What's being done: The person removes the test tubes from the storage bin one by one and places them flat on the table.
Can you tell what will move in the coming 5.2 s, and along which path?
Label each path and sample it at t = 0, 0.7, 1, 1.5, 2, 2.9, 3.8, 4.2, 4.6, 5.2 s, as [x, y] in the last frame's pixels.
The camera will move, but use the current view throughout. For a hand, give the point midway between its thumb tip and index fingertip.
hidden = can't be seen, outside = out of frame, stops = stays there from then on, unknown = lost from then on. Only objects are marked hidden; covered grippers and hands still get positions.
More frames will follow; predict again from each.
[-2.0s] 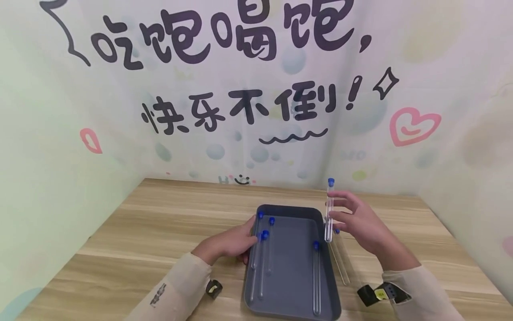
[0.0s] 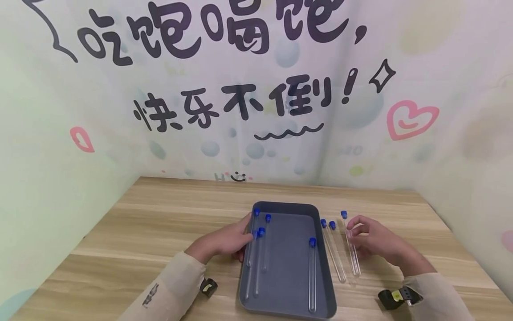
right hand: [346, 235] [345, 238] [345, 238] [346, 240] [346, 234] [324, 228] [289, 220] [275, 218] [267, 219] [266, 223]

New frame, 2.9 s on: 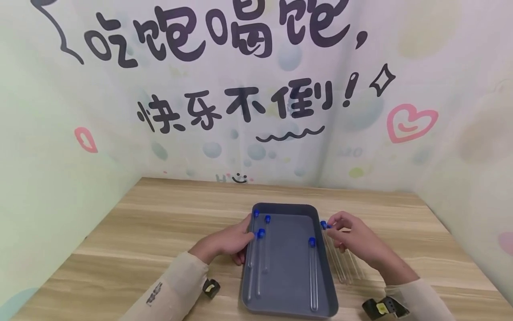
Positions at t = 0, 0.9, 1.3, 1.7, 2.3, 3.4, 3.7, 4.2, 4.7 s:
right hand: [325, 229] [291, 221] [277, 218] [269, 220] [268, 224] [269, 226] stops

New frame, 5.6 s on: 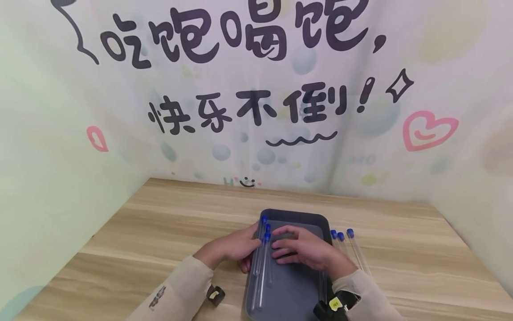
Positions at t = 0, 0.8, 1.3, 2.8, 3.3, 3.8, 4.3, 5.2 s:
clear test tube with blue cap: [263, 271] [263, 271] [263, 271] [263, 274] [263, 273] [264, 266] [265, 263] [279, 253]
right hand: [274, 238] [272, 239] [273, 237] [267, 242] [267, 240] [269, 236] [270, 233] [276, 227]

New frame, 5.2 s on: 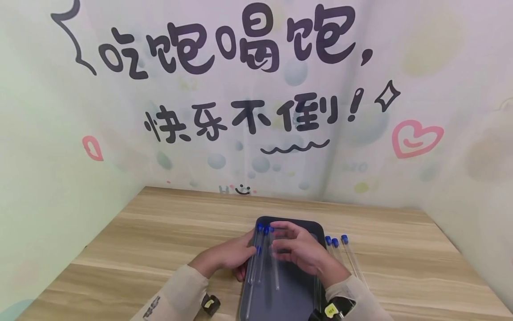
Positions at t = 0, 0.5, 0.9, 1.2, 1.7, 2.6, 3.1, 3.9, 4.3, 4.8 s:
clear test tube with blue cap: [274, 259] [279, 254] [286, 246] [289, 242] [293, 236] [306, 228] [312, 224] [334, 229] [346, 237] [357, 239]
right hand: [270, 233] [275, 228] [282, 221] [286, 217] [293, 211] [305, 204] [314, 200] [333, 205] [345, 212] [353, 214]

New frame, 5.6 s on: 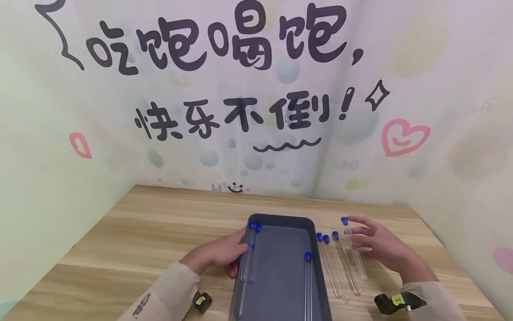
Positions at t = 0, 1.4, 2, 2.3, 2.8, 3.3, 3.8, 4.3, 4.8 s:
clear test tube with blue cap: [354, 249] [352, 260] [347, 268] stops
right hand: [347, 226] [345, 239] [344, 238] [345, 236] [347, 228] [333, 223] [318, 223] [294, 219] [275, 217]

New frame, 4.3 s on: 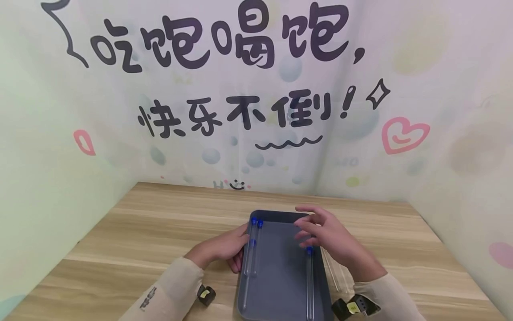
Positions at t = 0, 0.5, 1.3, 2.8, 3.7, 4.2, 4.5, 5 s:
clear test tube with blue cap: [250, 247] [250, 247] [250, 247] [250, 247] [251, 247] [255, 241] [259, 236] [261, 233]
right hand: [295, 215] [277, 214] [260, 225] [256, 228] [251, 232] [256, 226] [258, 224] [260, 223]

